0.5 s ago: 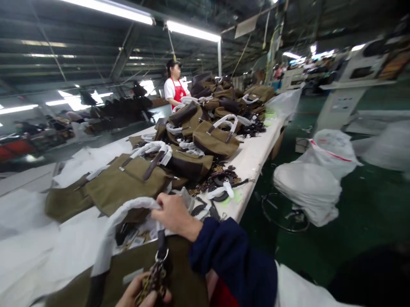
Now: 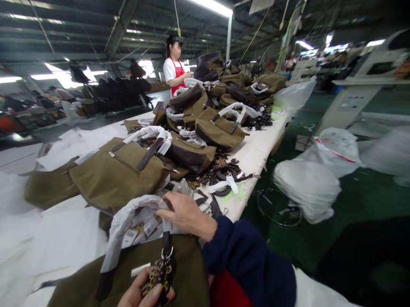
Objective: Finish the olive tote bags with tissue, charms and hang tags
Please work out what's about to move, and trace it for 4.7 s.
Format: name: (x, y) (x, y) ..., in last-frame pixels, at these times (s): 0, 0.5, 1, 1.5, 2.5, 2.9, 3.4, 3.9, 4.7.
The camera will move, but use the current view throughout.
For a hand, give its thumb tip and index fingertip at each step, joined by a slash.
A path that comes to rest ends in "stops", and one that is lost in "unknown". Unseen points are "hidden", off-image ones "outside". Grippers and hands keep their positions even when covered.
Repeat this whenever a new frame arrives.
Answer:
olive tote bag with wrapped handles: (131, 277) outside outside stops
leopard-print bag charm: hidden (157, 277) (152, 282) (155, 281) (161, 305) outside outside outside outside
white tissue sheet: hidden (16, 256) (38, 248) outside outside outside outside outside outside
right hand: (164, 209)/(168, 203) (98, 247)/(94, 244) (59, 246)/(69, 244) outside (193, 270)/(183, 255) (191, 247)/(186, 252) (183, 265)/(188, 246) outside outside

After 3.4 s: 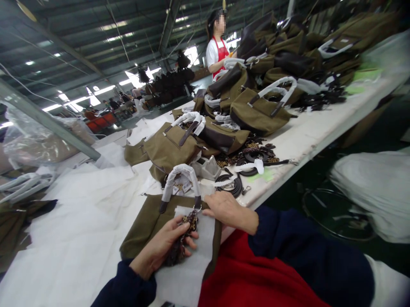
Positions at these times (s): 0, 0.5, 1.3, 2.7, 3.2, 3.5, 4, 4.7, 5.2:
leopard-print bag charm: (183, 235) (172, 251) (181, 246) (147, 260) (146, 262) (146, 264) hidden hidden hidden
white tissue sheet: (187, 256) (177, 275) (172, 274) (155, 256) (151, 261) (147, 265) (145, 270) (147, 263) (149, 264)
left hand: (191, 223)/(192, 222) (186, 236)/(185, 241) (179, 258)/(187, 238) (181, 259)/(185, 240) (181, 259)/(185, 242) (182, 260)/(188, 242) (182, 240)/(183, 241) (180, 237)/(185, 230) (185, 241)/(189, 233)
right hand: (203, 214)/(209, 205) (187, 233)/(187, 230) (204, 262)/(197, 250) (180, 234)/(181, 230) (177, 230)/(174, 231) (182, 238)/(184, 239) (184, 236)/(186, 237) (193, 253)/(185, 235) (198, 247)/(189, 235)

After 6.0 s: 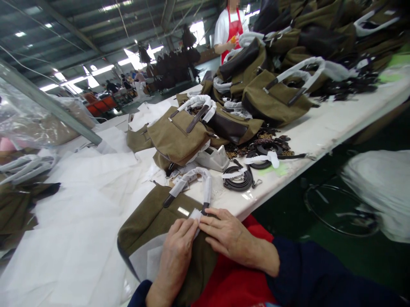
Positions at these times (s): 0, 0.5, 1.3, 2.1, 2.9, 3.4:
white tissue sheet: (157, 254) (157, 257) (174, 237) (170, 242) (159, 256) (160, 258)
left hand: (196, 232)/(200, 223) (194, 238)/(198, 229) (191, 239)/(197, 233) (188, 240)/(197, 231) (193, 240)/(199, 233) (190, 240)/(198, 234)
right hand: (208, 237)/(198, 225) (206, 237)/(196, 224) (215, 147)/(217, 151) (223, 155)/(230, 159) (192, 221)/(196, 228) (197, 229)/(198, 233)

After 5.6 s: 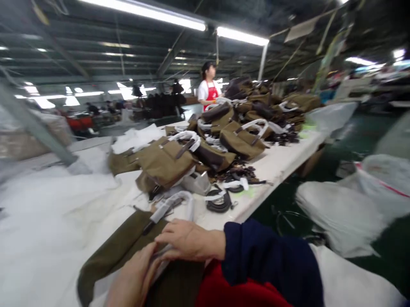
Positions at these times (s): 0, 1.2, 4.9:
white tissue sheet: (135, 273) outside hidden
right hand: (157, 268)/(157, 246) (153, 288)/(151, 286) (200, 173)/(202, 175)

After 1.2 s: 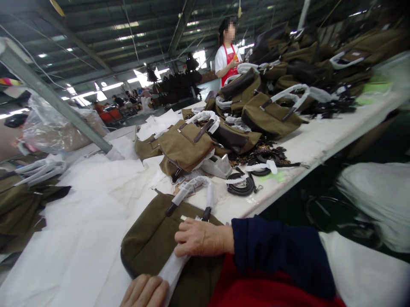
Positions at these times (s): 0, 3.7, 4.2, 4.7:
white tissue sheet: (173, 269) hidden hidden (175, 233)
right hand: (183, 254)/(181, 252) (222, 155)/(223, 158) (226, 154)/(229, 158) (225, 166)/(232, 168)

